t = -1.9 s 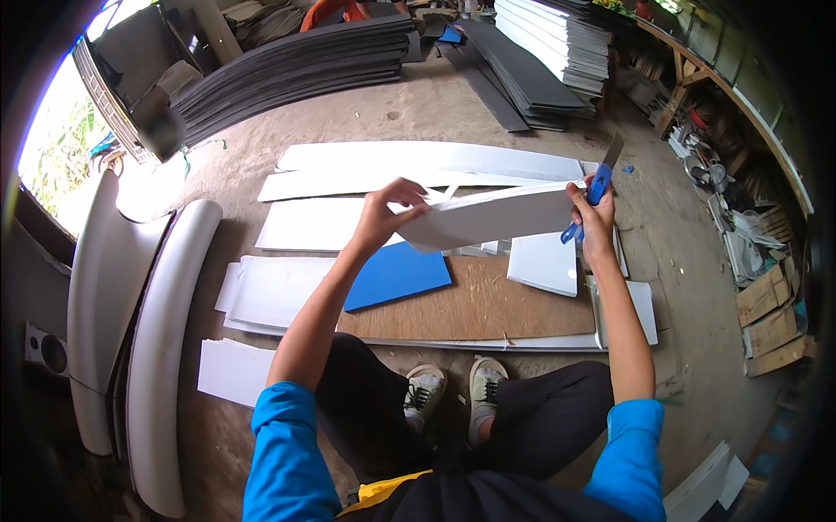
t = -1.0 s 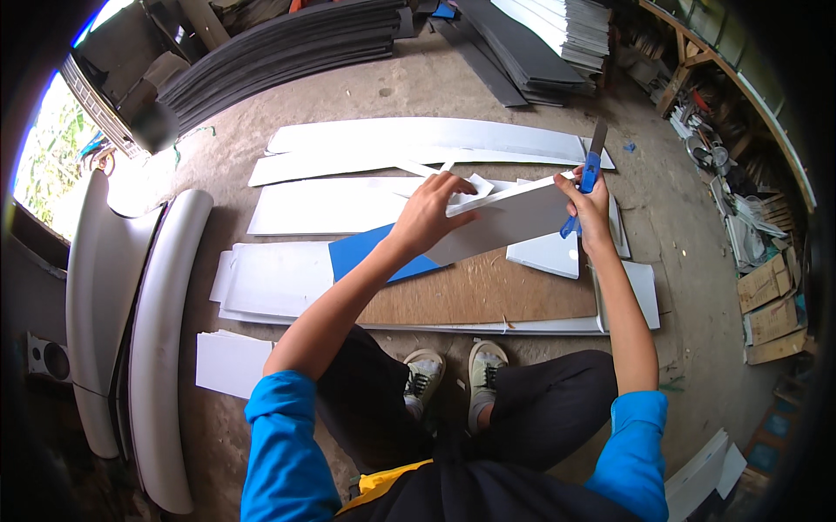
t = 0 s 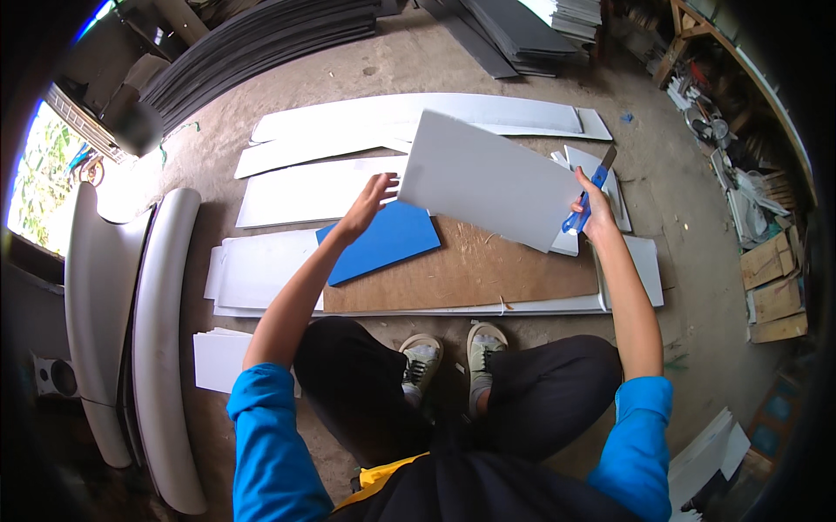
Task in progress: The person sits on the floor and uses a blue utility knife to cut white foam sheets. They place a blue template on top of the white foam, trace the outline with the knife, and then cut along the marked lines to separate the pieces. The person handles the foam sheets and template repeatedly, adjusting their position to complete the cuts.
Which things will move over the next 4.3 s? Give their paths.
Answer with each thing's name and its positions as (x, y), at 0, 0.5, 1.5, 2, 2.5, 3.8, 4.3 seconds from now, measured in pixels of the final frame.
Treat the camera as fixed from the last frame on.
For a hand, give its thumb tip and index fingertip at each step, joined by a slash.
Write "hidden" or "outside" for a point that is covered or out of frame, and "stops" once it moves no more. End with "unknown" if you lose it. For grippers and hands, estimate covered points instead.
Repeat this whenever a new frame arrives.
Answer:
blue utility knife: (590, 193) (492, 255) (469, 260) (453, 264) (468, 245) (580, 265) (543, 231)
blue rectangular template: (381, 240) (381, 240) (381, 240) (381, 240) (375, 238) (377, 236) (380, 217)
trimmed white foam rectangle: (489, 179) (381, 209) (223, 365) stops
larger white foam sheet: (564, 240) (564, 240) (564, 240) (564, 240) (564, 240) (493, 242) (472, 257)
left hand: (386, 177)/(393, 176) (334, 249)/(333, 255) (248, 373)/(227, 390) (342, 327)/(326, 309) (411, 268)/(408, 256) (421, 275)/(420, 270) (411, 252)/(414, 234)
right hand: (574, 165)/(580, 182) (481, 251)/(494, 239) (248, 333)/(244, 310) (406, 257)/(407, 250) (471, 261)/(475, 243) (565, 270)/(568, 260) (541, 238)/(542, 221)

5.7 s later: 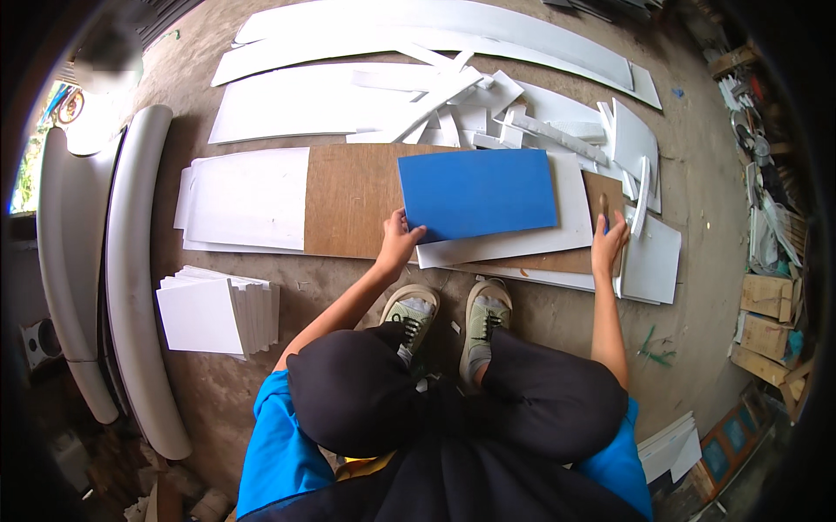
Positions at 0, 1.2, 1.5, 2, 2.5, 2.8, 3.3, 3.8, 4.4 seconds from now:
blue rectangular template: (478, 193) (484, 185) (484, 187) (485, 189) (488, 189) (494, 184) (492, 188) (490, 188) (484, 188)
larger white foam sheet: (507, 213) (496, 180) (496, 181) (498, 183) stops
left hand: (426, 225)/(410, 207) (413, 209)/(413, 184) (413, 212)/(413, 187) (411, 210)/(412, 182) (412, 213)/(406, 176) (473, 222)/(484, 174) (520, 238)/(526, 194) unknown
right hand: (599, 216)/(616, 211) (556, 212)/(573, 197) (556, 213)/(572, 197) (552, 215)/(569, 198) (555, 213)/(569, 198) (557, 217)/(564, 204) (550, 221)/(563, 205) (549, 223)/(563, 204) (538, 224)/(556, 199)

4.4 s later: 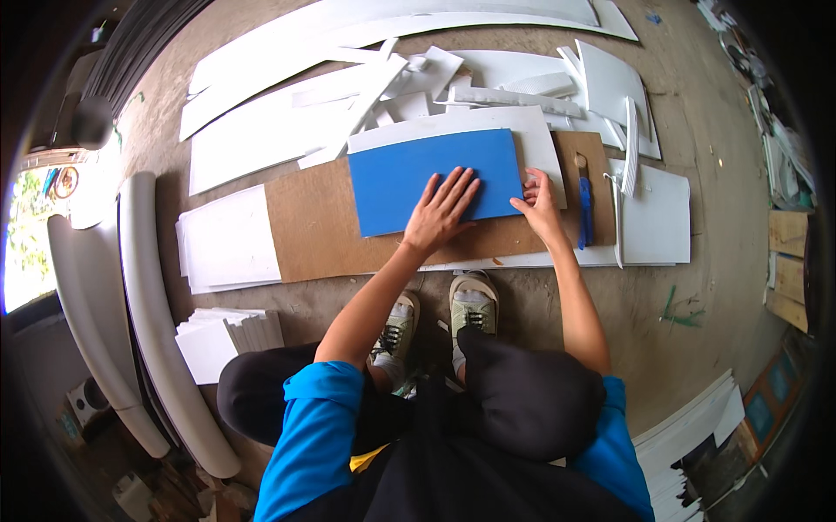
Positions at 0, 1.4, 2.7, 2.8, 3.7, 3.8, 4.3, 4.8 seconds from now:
blue utility knife: (585, 200) (585, 200) (585, 200) (585, 200) (585, 200) (585, 200) (588, 200) (520, 192)
blue rectangular template: (435, 179) (443, 175) (441, 177) (444, 178) (409, 201) stops
left hand: (473, 225)/(477, 180) (409, 233)/(382, 195) (405, 185)/(356, 176) (390, 181)/(349, 178) (454, 191)/(444, 165) (475, 187)/(466, 157) stops
right hand: (511, 201)/(527, 169) (513, 195)/(527, 164) (520, 193)/(530, 168) (522, 193)/(532, 168) (488, 206)/(502, 183) (487, 206)/(500, 185) (581, 217)/(599, 210) (520, 206)/(507, 202)

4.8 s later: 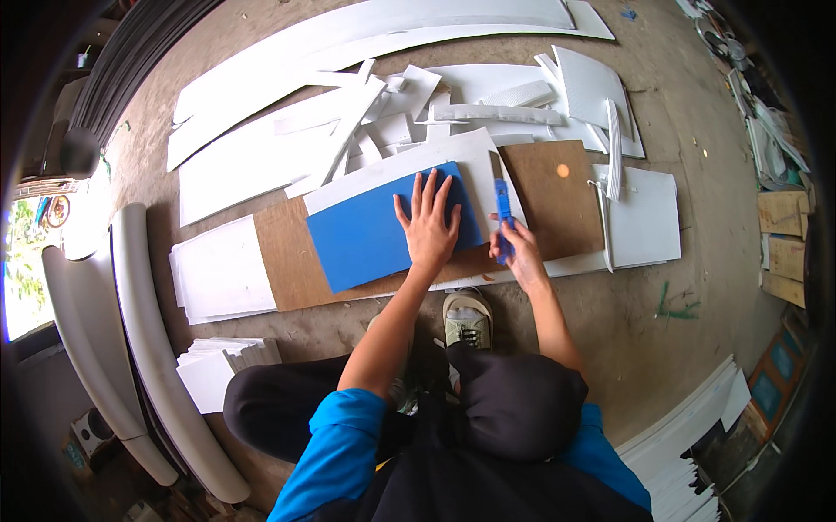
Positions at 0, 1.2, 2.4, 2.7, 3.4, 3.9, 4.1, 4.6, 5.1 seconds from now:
blue utility knife: (503, 209) (472, 228) (479, 189) (492, 205) (494, 210) (471, 181) (470, 180) (492, 260) (503, 260)
left hand: (458, 206)/(449, 180) (461, 209)/(454, 216) (456, 210)/(450, 179) (455, 211)/(448, 179) (455, 211)/(448, 179) (457, 207)/(449, 173) stops
right hand: (504, 223)/(491, 219) (479, 245)/(478, 253) (479, 199)/(488, 190) (486, 195)/(483, 195) (492, 209)/(488, 203) (472, 192)/(483, 180) (469, 189)/(479, 178) (493, 271)/(502, 265) (503, 271)/(512, 261)

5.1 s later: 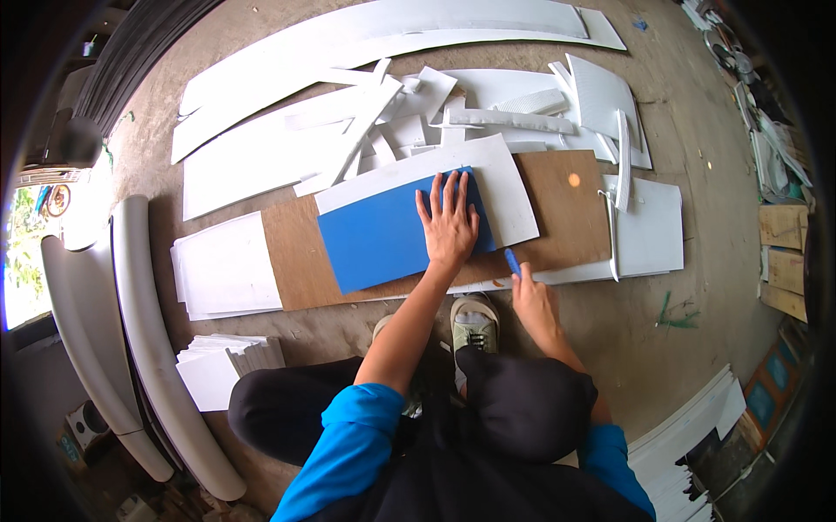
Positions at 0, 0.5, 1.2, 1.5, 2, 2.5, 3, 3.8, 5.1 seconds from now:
blue utility knife: (515, 265) (485, 182) (503, 255) (506, 269) (485, 181) (481, 182) (500, 264) (480, 182) (488, 183)
right hand: (514, 276)/(523, 266) (484, 189)/(494, 181) (504, 263)/(513, 261) (507, 277)/(515, 276) (485, 184)/(495, 186) (481, 185)/(491, 187) (502, 273)/(510, 274) (480, 187)/(488, 190) (490, 191)/(499, 194)

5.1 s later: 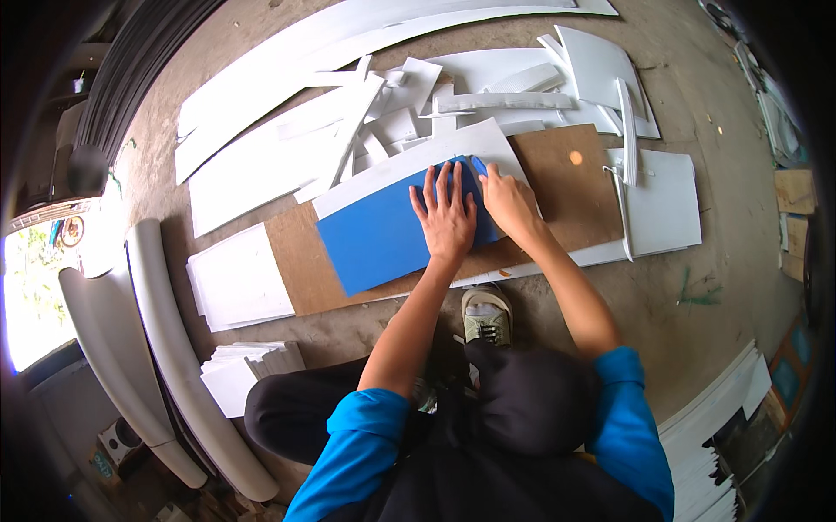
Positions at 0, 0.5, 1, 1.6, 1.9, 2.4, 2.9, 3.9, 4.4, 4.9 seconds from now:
blue utility knife: (482, 170) (498, 224) (511, 259) (526, 219) (520, 231) (503, 220) (501, 215) (513, 186) (477, 175) (491, 214)
blue rectangular template: (409, 223) (407, 222) (406, 221) (416, 244) (420, 251) (408, 228) stops
larger white foam sheet: (427, 205) (427, 205) (427, 205) (433, 225) stops
right hand: (485, 178)/(495, 180) (497, 231)/(505, 230) (514, 267)/(525, 266) (508, 233)/(525, 225) (499, 245)/(514, 235) (488, 234)/(497, 219) (491, 229)/(495, 209) (513, 198)/(520, 197) (481, 185)/(489, 178) (495, 219)/(502, 214)

